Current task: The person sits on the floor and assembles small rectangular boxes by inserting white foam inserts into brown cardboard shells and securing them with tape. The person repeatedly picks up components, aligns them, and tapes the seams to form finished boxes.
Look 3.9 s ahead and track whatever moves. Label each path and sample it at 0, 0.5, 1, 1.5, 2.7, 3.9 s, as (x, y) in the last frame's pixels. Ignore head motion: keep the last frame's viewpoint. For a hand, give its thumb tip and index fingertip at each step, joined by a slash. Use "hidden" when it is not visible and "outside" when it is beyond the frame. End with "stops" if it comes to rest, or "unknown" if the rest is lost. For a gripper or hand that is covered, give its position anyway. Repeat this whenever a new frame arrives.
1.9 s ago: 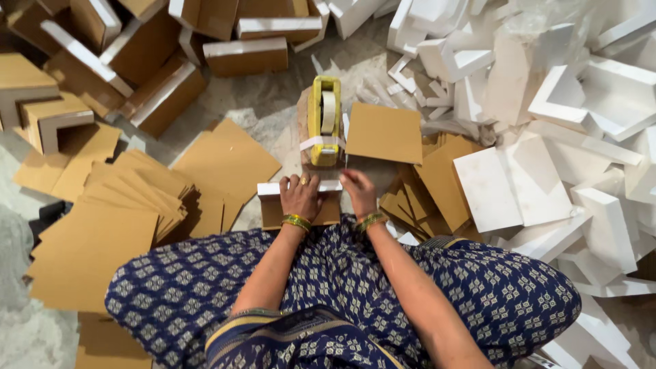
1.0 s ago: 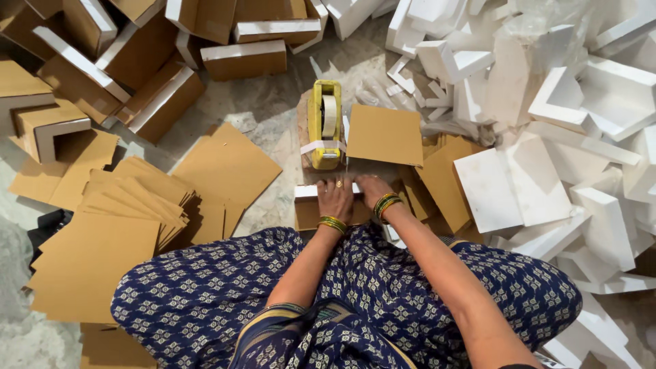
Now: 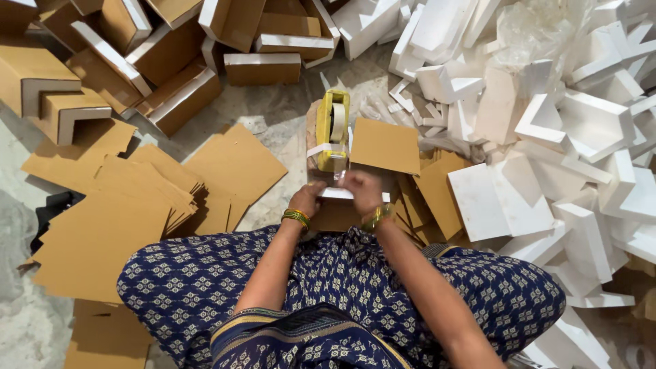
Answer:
cardboard-covered foam corner piece: (346, 209) (351, 209) (348, 204) (347, 211) (340, 194) (303, 207)
left hand: (316, 201)/(324, 184) (321, 206)/(325, 184) (323, 201)/(319, 184) (323, 207)/(321, 194) (341, 172)/(349, 140) (321, 195)/(327, 183)
right hand: (339, 186)/(340, 184) (322, 211)/(323, 211) (326, 175)/(332, 173) (325, 194)/(332, 188) (343, 203)/(342, 165) (343, 208)/(343, 202)

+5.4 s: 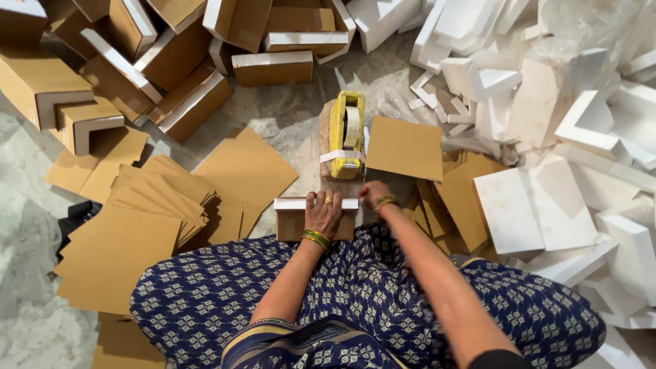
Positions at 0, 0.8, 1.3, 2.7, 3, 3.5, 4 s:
cardboard-covered foam corner piece: (315, 217) (350, 209) (352, 209) (361, 216) stops
left hand: (335, 205)/(337, 197) (341, 217)/(309, 174) (328, 204)/(328, 183) (338, 209)/(337, 192) (338, 210)/(337, 193) (340, 219)/(335, 205) (332, 223)/(335, 220)
right hand: (358, 200)/(363, 193) (380, 206)/(379, 192) (384, 201)/(380, 184) (355, 198)/(360, 197) (346, 183)/(351, 185) (344, 201)/(349, 197) (349, 205)/(352, 201)

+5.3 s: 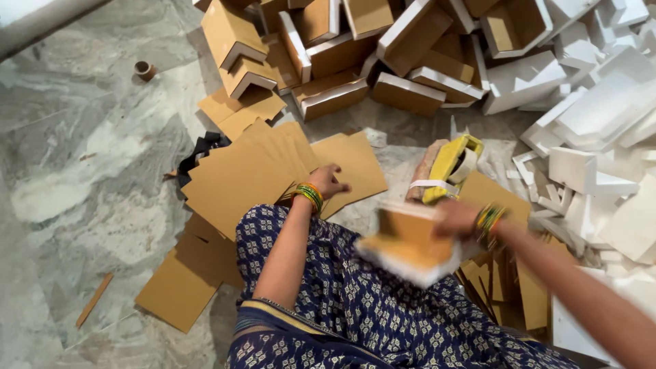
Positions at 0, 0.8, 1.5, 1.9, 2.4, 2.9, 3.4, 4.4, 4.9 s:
large brown cardboard sheet: (348, 166) (328, 159) (342, 147) (314, 162) (352, 162) (359, 195) (359, 226) (400, 181) (408, 187)
white L-shaped foam insert: (589, 313) (589, 313) (568, 283) (582, 299) (590, 261) (505, 233) (397, 220) (388, 222) (380, 219)
left hand: (347, 192)/(338, 172) (353, 188)/(346, 181) (303, 143)/(306, 152) (338, 164)/(351, 173) (339, 162)/(346, 175) (352, 168)/(376, 183) (346, 168)/(375, 172) (347, 204)/(347, 192) (357, 211)/(363, 179)
right hand: (438, 228)/(444, 222) (465, 246)/(465, 233) (540, 267)/(565, 255) (539, 285)/(606, 280) (551, 269)/(617, 261) (521, 252)/(474, 217) (415, 237)/(420, 213) (406, 238)/(417, 213) (408, 233)/(430, 195)

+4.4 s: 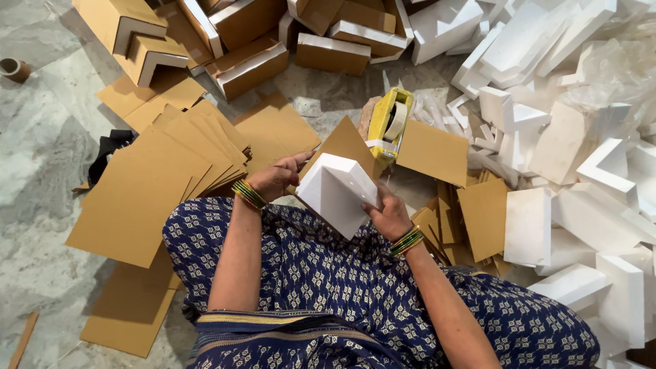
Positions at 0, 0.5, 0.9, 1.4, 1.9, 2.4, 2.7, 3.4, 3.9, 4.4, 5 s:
large brown cardboard sheet: (340, 149) (346, 155) (355, 170) hidden hidden hidden hidden hidden hidden hidden (367, 175)
white L-shaped foam insert: (338, 193) (327, 191) (340, 196) (353, 193) (352, 197) (350, 201) (352, 201) (359, 196) (359, 198) (361, 186) (369, 186)
creased brown cardboard sheet: (130, 200) (130, 200) (130, 200) (130, 200) (130, 200) (129, 218) (134, 161) (310, 200) (306, 211) (362, 217) (364, 212)
left hand: (299, 182)/(298, 169) (309, 186)/(312, 152) (310, 183)/(312, 155) (327, 191)/(322, 176) (274, 165)/(253, 135) (116, 238)/(62, 242) (89, 193)/(78, 182) (315, 194)/(317, 170) (293, 196)/(287, 178) (328, 204)/(325, 194) (331, 199)/(328, 191)
right hand: (364, 205)/(372, 179) (362, 200)/(380, 159) (366, 213)/(382, 172) (376, 193)/(373, 178) (377, 197)/(374, 181) (375, 199)/(374, 183) (376, 199)/(376, 182) (374, 197)/(372, 180) (371, 200)/(377, 186) (369, 198)/(373, 185) (406, 216)/(398, 219)

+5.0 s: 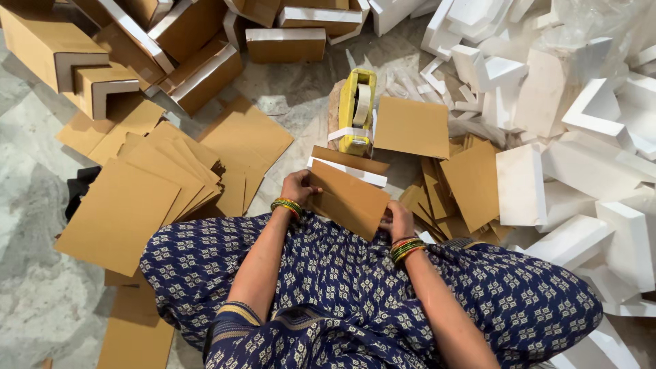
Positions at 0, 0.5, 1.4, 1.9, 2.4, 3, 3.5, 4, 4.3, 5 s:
large brown cardboard sheet: (351, 160) (354, 159) hidden hidden hidden hidden hidden hidden hidden (317, 201)
white L-shaped foam insert: (348, 172) (351, 169) (346, 171) (340, 173) (326, 174) (325, 179) (322, 176) (325, 178) (326, 193) (328, 214)
creased brown cardboard sheet: (347, 200) (346, 196) (340, 193) (339, 194) (322, 197) (321, 200) (319, 197) (320, 200) (320, 211) hidden
left hand: (319, 190)/(314, 182) (316, 189)/(311, 179) (318, 177)/(314, 163) (337, 182)/(324, 148) (346, 186)/(347, 171) (343, 186)/(344, 174) (337, 188)/(343, 170) (334, 184)/(345, 170) (341, 195)/(346, 184) (345, 215)/(346, 205)
right hand: (396, 196)/(389, 199) (367, 208)/(374, 206) (369, 181)/(374, 170) (355, 184)/(362, 173) (365, 146)/(368, 142) (351, 201)/(355, 196) (349, 211)/(351, 204) (382, 180)/(374, 178) (391, 141)/(364, 162) (376, 151)/(352, 168)

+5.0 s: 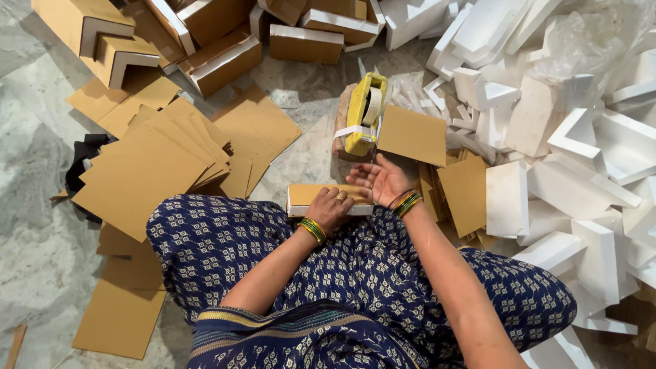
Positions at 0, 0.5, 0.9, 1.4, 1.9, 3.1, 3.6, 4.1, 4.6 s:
white L-shaped foam insert: (329, 209) (326, 218) (329, 216) (328, 217) (327, 217) (326, 189) (329, 188) (330, 186) (324, 183)
left hand: (346, 212)/(348, 202) (341, 206)/(349, 192) (336, 209)/(347, 182) (335, 212)/(345, 179) (335, 216)/(347, 196) (349, 202)/(336, 190) (346, 198)/(338, 188) (349, 199)/(340, 185) (344, 194)/(338, 184)
right hand: (381, 154)/(357, 168) (372, 197)/(360, 198) (376, 189)/(366, 184) (368, 192)/(360, 187) (367, 196)/(359, 191) (351, 213)/(356, 208) (370, 197)/(373, 183) (365, 196)/(367, 174) (374, 148)/(373, 146)

